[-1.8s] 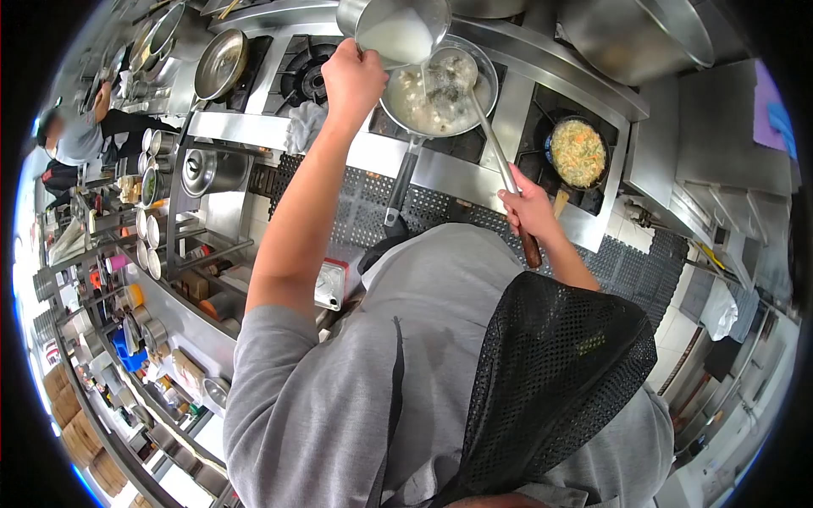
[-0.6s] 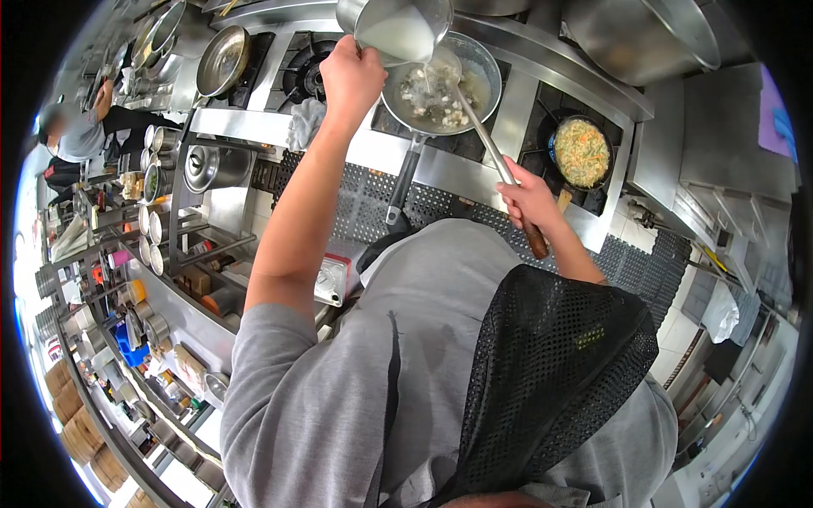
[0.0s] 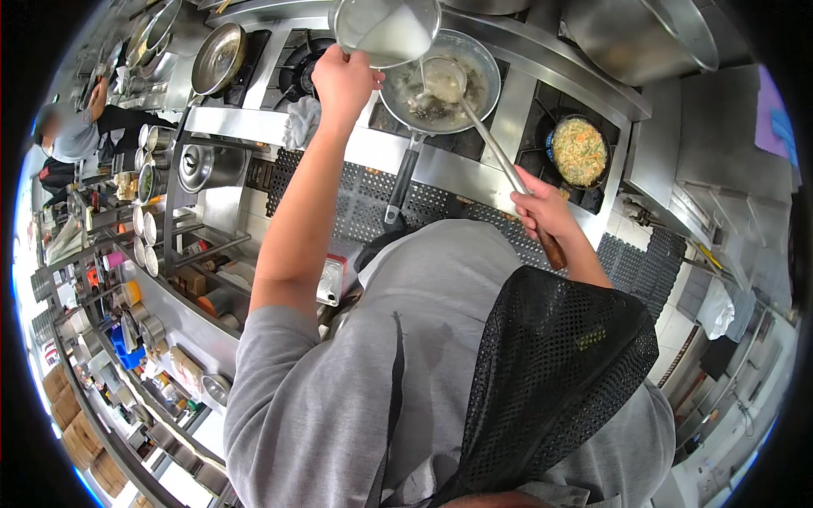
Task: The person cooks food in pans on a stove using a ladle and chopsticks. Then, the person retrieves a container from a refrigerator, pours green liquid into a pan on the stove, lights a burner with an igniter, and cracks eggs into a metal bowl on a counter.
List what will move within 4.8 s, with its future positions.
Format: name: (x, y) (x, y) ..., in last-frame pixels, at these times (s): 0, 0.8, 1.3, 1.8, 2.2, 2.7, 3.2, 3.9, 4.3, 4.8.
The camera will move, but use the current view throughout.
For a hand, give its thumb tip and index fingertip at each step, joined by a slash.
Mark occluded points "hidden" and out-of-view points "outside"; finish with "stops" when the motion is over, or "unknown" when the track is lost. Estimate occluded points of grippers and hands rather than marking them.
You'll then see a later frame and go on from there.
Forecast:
small steel pot of white liquid: (386, 25) (388, 59) (386, 50) (372, 51) (368, 56) (379, 60) (381, 45) (387, 31) stops
long metal ladle with wooden handle: (492, 145) (510, 136) (510, 137) (501, 137) (495, 137) (493, 141) (494, 143) (487, 146) (480, 147) (486, 151)
left hand: (361, 53)/(366, 58) (377, 88)/(382, 86) (374, 81)/(379, 78) (363, 81)/(368, 77) (357, 87)/(364, 82) (368, 90)/(372, 86) (367, 77)/(372, 74) (364, 60)/(367, 64) stops
right hand: (513, 197)/(513, 168) (521, 193)/(530, 161) (521, 197)/(530, 163) (516, 201)/(524, 168) (513, 202)/(520, 169) (512, 206)/(519, 172) (513, 208)/(518, 173) (506, 195)/(506, 169) (494, 195)/(500, 163) (506, 202)/(505, 171)

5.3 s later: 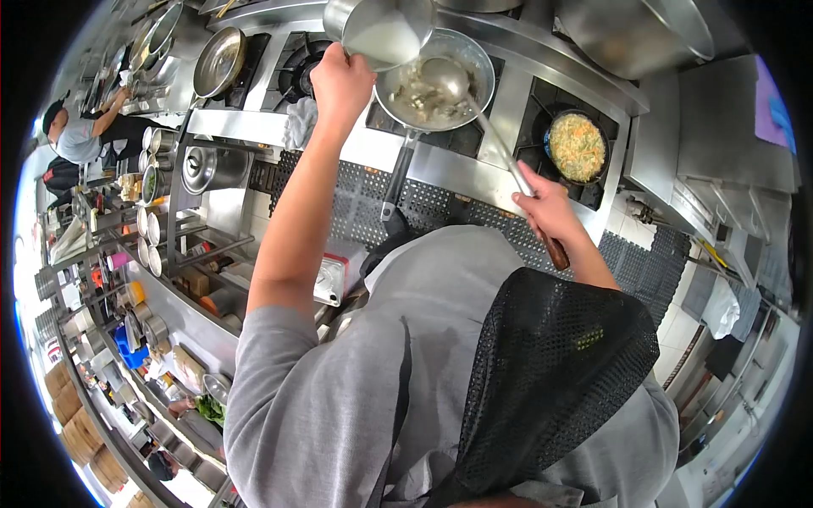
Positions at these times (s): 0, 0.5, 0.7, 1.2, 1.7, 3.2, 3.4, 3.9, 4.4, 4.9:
small steel pot of white liquid: (382, 28) (385, 25) (389, 21) (387, 18) (391, 17) (251, 93) (247, 116) (209, 142) (151, 122) (181, 94)
long metal ladle with wooden handle: (494, 140) (494, 132) (474, 142) (503, 145) (495, 131) (405, 161) (405, 162) (449, 137) (404, 133) (346, 140)
left hand: (355, 55)/(357, 61) (355, 50)/(355, 56) (360, 42)/(359, 54) (355, 39)/(355, 47) (359, 37)/(359, 45) (239, 117)/(248, 120) (234, 141)/(242, 142) (202, 166)/(211, 167) (154, 137)/(158, 136) (180, 99)/(188, 92)
right hand: (515, 200)/(518, 167) (505, 185)/(511, 147) (496, 194)/(495, 166) (526, 200)/(527, 166) (507, 187)/(513, 151) (391, 205)/(406, 186) (392, 209)/(404, 186) (415, 209)/(449, 179) (392, 187)/(411, 176) (325, 176)/(353, 170)

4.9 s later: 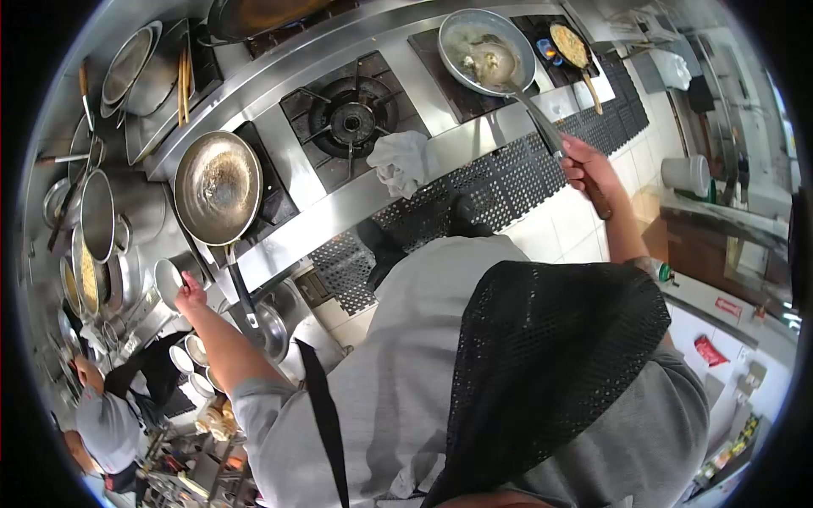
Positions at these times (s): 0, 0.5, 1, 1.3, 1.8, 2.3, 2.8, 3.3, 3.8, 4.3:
long metal ladle with wooden handle: (536, 116) (554, 121) (561, 105) (553, 104) (548, 98) stops
grey cloth: (400, 161) (400, 161) (392, 163) (394, 161) (382, 169) stops
small black frying pan with omelette: (569, 46) (569, 46) (569, 46) (569, 46) (569, 46) (569, 46) (582, 53) (663, 59) (691, 49) (677, 23)
left hand: (182, 285)/(184, 271) (284, 190)/(290, 183) (400, 174)/(376, 173) (412, 162)/(389, 156) (650, 169)/(648, 168) (654, 166)/(652, 163) (652, 144)/(647, 141) (659, 116)/(656, 117) (659, 84)/(656, 86) (649, 61)/(646, 62)
right hand: (565, 143)/(556, 133) (568, 159)/(564, 143) (569, 135)/(569, 113) (583, 132)/(569, 120) (611, 169)/(605, 168) (614, 131)/(608, 135) (606, 85)/(609, 96) (674, 86)/(675, 94) (695, 65)/(694, 70) (683, 36)/(685, 41)

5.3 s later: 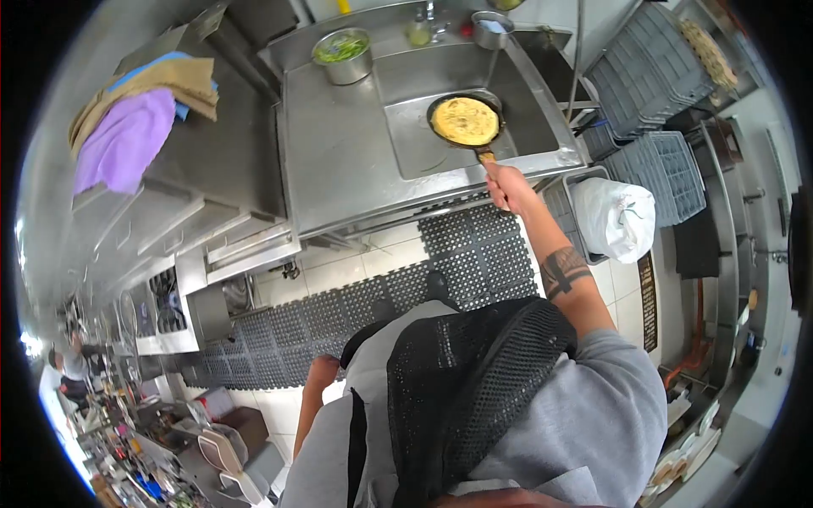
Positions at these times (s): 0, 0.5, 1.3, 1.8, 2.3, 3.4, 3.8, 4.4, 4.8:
small black frying pan with omelette: (465, 121) (348, 215) (162, 305) stops
long wooden chopstick: (90, 293) (90, 293) (90, 293) (90, 293) (90, 293) (114, 323) (170, 308) stops
long wooden chopstick: (89, 297) (89, 297) (89, 297) (89, 297) (89, 297) (114, 325) (192, 324) (224, 287) (219, 280)
left hand: (334, 364)/(336, 365) (305, 415)/(310, 414) (241, 474)/(246, 474) (204, 449)/(205, 448) (144, 427)/(147, 429) (95, 370)/(97, 369) (125, 365)/(125, 357) (138, 342)/(140, 328) (137, 344)/(137, 329)
right hand: (482, 162)/(485, 180) (385, 266)/(396, 283) (173, 343)/(175, 343) (144, 322)/(149, 319) (95, 326)/(101, 322) (102, 374)/(105, 373) (130, 354)/(131, 349) (166, 320)/(165, 309) (158, 314)/(160, 308)

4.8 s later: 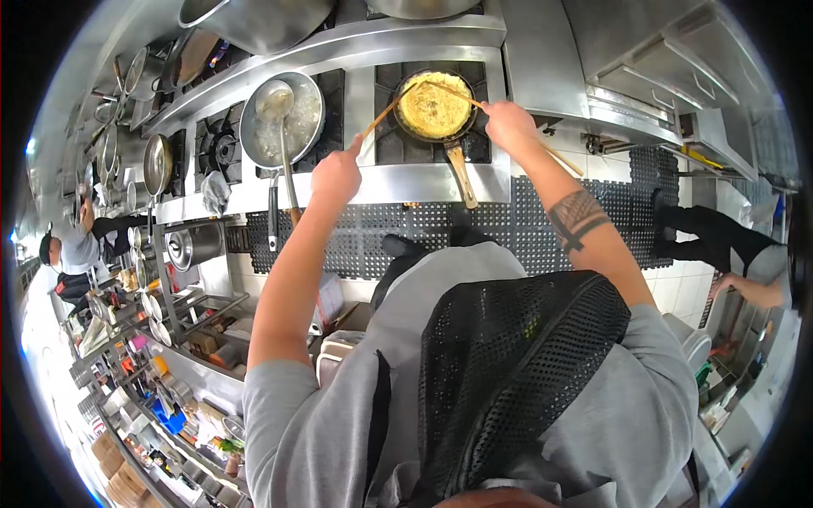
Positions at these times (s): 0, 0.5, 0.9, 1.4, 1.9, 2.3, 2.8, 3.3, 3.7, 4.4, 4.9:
long wooden chopstick: (363, 135) (354, 149) (353, 160) (379, 170) (380, 176) (378, 159) (404, 159) (403, 175) (382, 166) (385, 135) (356, 153)
long wooden chopstick: (502, 117) (507, 126) (512, 139) (532, 130) (552, 112) (540, 111) (544, 81) (549, 86) (563, 104) (549, 112) (515, 121)
left hand: (346, 168)/(358, 136) (336, 182)/(348, 151) (332, 194)/(345, 160) (355, 201)/(371, 169) (363, 208)/(379, 171) (355, 197)/(371, 161) (387, 190)/(400, 154) (386, 211)/(397, 175) (362, 204)/(378, 167) (365, 163)/(380, 134) (339, 185)/(350, 154)
right hand: (492, 116)/(488, 108) (498, 127)/(488, 121) (511, 144)/(495, 138) (526, 135)/(513, 131) (544, 114)/(529, 111) (530, 111)/(516, 107) (530, 84)/(526, 83) (535, 90)/(532, 92) (546, 110)/(538, 111) (528, 109)/(523, 108) (502, 126)/(489, 119)

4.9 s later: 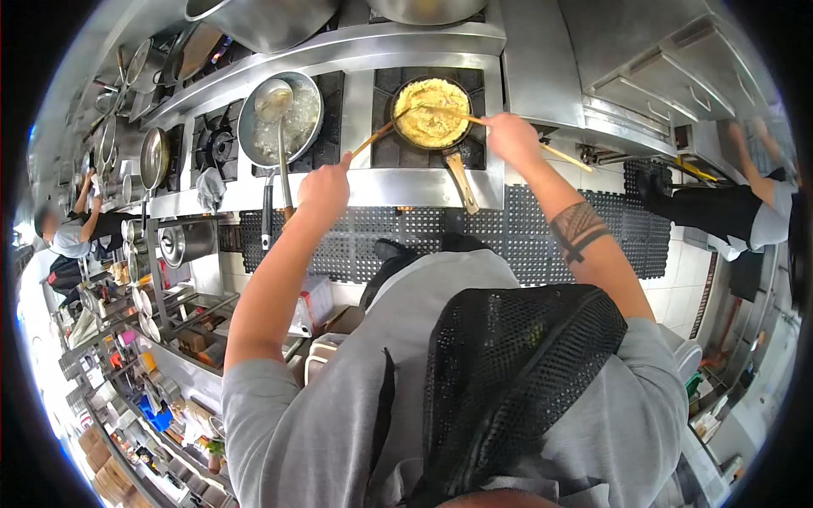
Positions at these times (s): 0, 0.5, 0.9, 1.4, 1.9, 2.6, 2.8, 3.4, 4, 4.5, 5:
long wooden chopstick: (352, 155) (343, 150) (361, 169) (364, 171) (361, 199) (140, 243) (140, 207) (128, 118) hidden hidden hidden
long wooden chopstick: (511, 130) (509, 134) (527, 146) (555, 140) (538, 185) (142, 246) (135, 193) (129, 116) hidden hidden hidden
left hand: (335, 186)/(346, 156) (319, 177)/(339, 147) (331, 195)/(356, 165) (344, 195)/(360, 164) (351, 226)/(349, 200) (156, 254)/(160, 251) (142, 250)/(137, 245) (219, 318)/(223, 320) (263, 296)/(262, 296) (346, 247)/(347, 238) (394, 305)/(391, 297)
right hand: (498, 134)/(485, 126) (496, 140)/(490, 138) (514, 149)/(496, 145) (537, 139)/(524, 134) (531, 178)/(528, 174) (159, 272)/(165, 273) (147, 216)/(148, 222) (131, 144)/(136, 130) (280, 257)/(292, 225) (456, 210)/(479, 182) (505, 309)/(512, 307)

